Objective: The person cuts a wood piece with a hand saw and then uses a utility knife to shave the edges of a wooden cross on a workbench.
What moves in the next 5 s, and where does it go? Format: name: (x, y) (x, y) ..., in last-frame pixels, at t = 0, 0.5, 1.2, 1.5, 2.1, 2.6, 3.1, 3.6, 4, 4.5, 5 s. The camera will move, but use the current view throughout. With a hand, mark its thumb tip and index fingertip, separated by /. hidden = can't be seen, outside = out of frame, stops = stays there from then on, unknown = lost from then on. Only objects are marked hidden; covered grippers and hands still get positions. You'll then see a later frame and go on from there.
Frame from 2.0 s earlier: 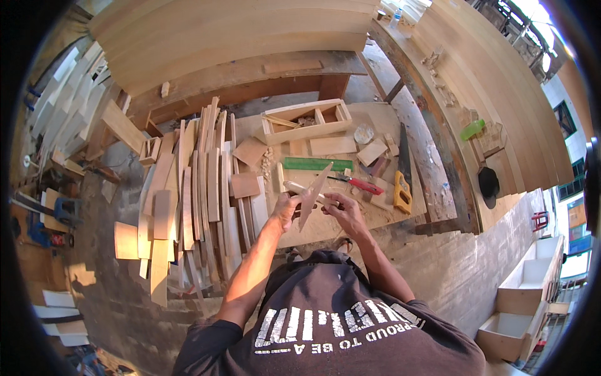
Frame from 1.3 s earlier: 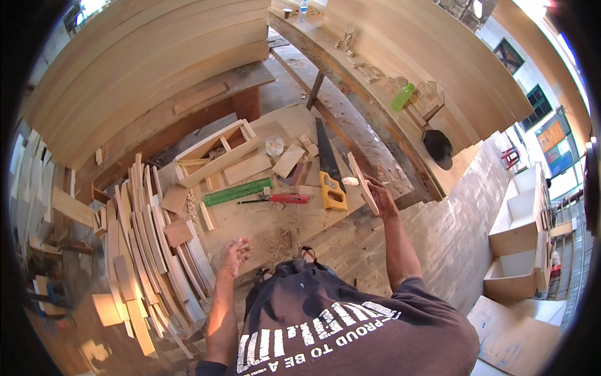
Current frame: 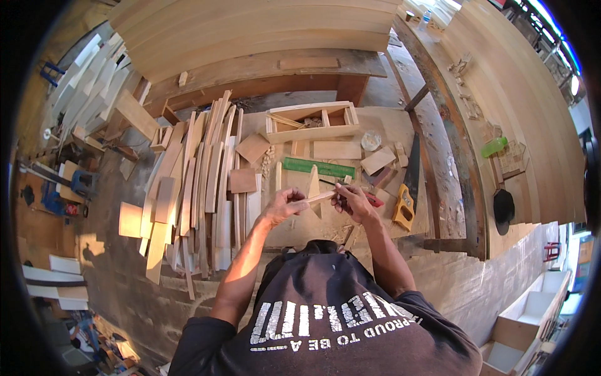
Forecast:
wooden cross shaped like a toy airplane: (316, 196) (315, 194) (324, 195) (322, 200) (327, 189) (324, 191) (316, 201) (319, 199) (310, 202) (312, 202) (303, 209)
left hand: (305, 202)/(306, 198) (307, 198)/(309, 200) (303, 187)/(317, 189) (306, 192)/(315, 193) (312, 191)/(324, 187) (306, 199)/(313, 190) (312, 207)/(314, 192) (306, 207)/(308, 192) (302, 208)/(300, 205) (303, 223)/(295, 213) (293, 234)/(286, 233)
right hand: (339, 184)/(334, 194) (330, 183)/(326, 194) (336, 190)/(335, 191) (335, 198)/(332, 194) (335, 201)/(335, 200) (325, 208)/(324, 204) (322, 208)/(325, 199) (328, 206)/(333, 199) (317, 209)/(319, 206) (322, 211)/(325, 207) (310, 221)/(313, 214)

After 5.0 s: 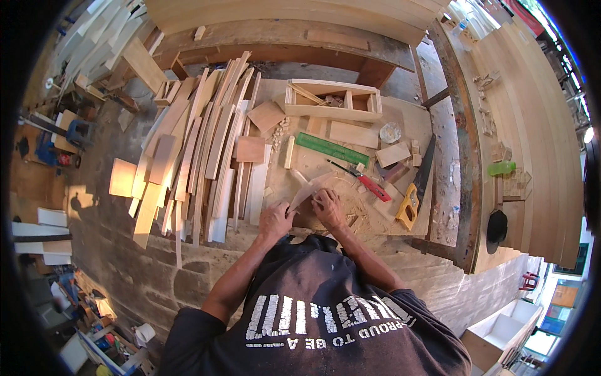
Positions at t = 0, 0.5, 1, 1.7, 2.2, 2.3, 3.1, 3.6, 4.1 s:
left hand: (294, 213)/(287, 210) (288, 205)/(283, 203) (301, 198)/(297, 180) (312, 205)/(307, 198) (309, 205)/(306, 197) (309, 205)/(306, 195) (301, 201)/(294, 184) (306, 205)/(302, 176) (285, 189)/(279, 166)
right hand: (314, 202)/(318, 195) (310, 202)/(318, 196) (325, 193)/(325, 179) (319, 197)/(314, 182) (321, 185)/(317, 170) (321, 189)/(316, 175) (339, 183)/(342, 169) (318, 195)/(319, 182) (340, 190)/(347, 175)

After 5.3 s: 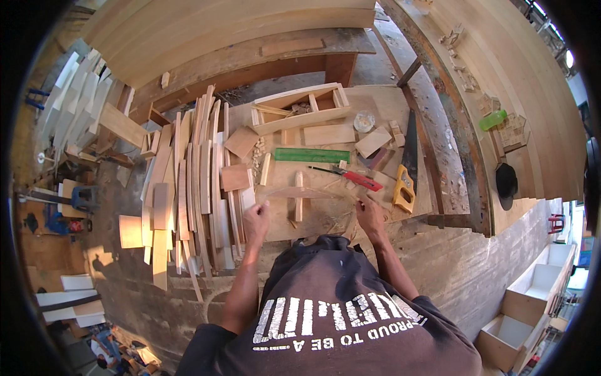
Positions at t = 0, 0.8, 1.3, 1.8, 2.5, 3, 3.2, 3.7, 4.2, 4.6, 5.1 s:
short pale wooden stick: (265, 169) (265, 169) (265, 169) (265, 169) (265, 169) (265, 169) (265, 169) (268, 159) (285, 141) (276, 139) (261, 167)
tiny pale wood piece: (343, 164) (343, 164) (343, 164) (343, 164) (342, 165) (344, 168) (351, 188) hidden hidden hidden (299, 230)
left hand: (268, 205)/(263, 213) (286, 212)/(283, 203) (290, 207)/(287, 201) (266, 223)/(260, 221) (297, 215)/(293, 218) (263, 210)/(260, 207) (264, 207)/(262, 204) (274, 170)/(272, 163) (289, 142)/(281, 142) (279, 137)/(275, 138) (301, 234)/(303, 232)
right hand: (357, 203)/(358, 196) (296, 200)/(297, 188) (295, 204)/(295, 191) (373, 191)/(374, 187) (345, 166)/(347, 159) (347, 164)/(347, 163) (351, 189)/(350, 188) (361, 201)/(365, 192) (377, 234)/(378, 230) (386, 236)/(386, 233) (306, 237)/(306, 229)

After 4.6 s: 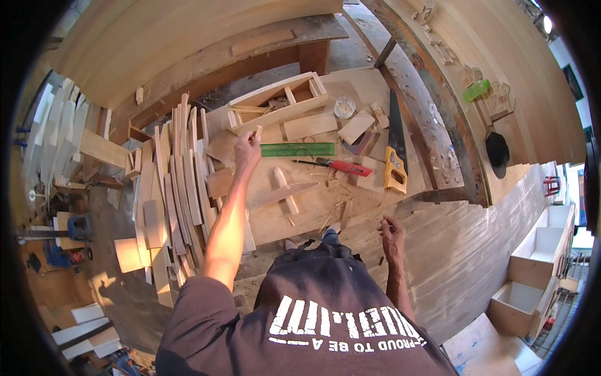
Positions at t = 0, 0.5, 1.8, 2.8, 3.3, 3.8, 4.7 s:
short pale wooden stick: (257, 137) (246, 168) stops
tiny pale wood piece: hidden (292, 228) (291, 218) hidden hidden hidden (294, 206)
left hand: (260, 136)/(256, 137) (297, 231)/(298, 229) (294, 215)/(285, 212) (294, 212)/(286, 215) (344, 218)/(336, 216) (288, 217)/(280, 213) (294, 210)/(285, 204)
right hand: (383, 220)/(382, 217) (301, 233)/(301, 225) (307, 221)/(301, 215) (348, 172)/(347, 170) (355, 182)/(353, 173) (315, 198)/(311, 199) (303, 204)/(299, 197)

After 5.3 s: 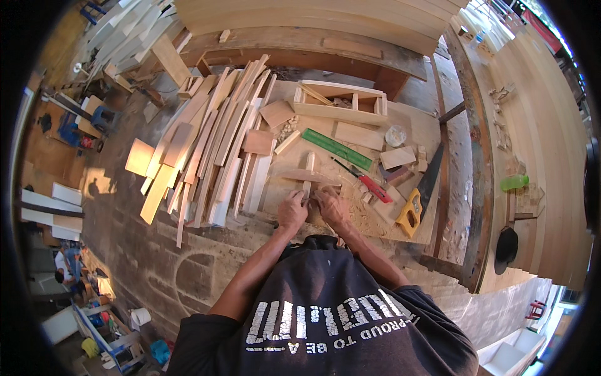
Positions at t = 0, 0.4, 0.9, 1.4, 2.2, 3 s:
hand saw with yellow handle: (422, 192) (422, 192) (422, 192) (422, 192) (422, 190) (457, 274)
tiny pale wood piece: hidden hidden hidden (322, 196) (345, 205) hidden
left hand: (308, 200)/(303, 191) (307, 202)/(303, 193) (306, 202)/(303, 192) (322, 197)/(325, 199) (343, 206)/(343, 211) (413, 234)/(411, 231)
right hand: (317, 200)/(315, 196) (318, 201)/(314, 194) (317, 200)/(316, 191) (327, 199)/(329, 195) (398, 227)/(407, 207) (459, 304)/(456, 292)

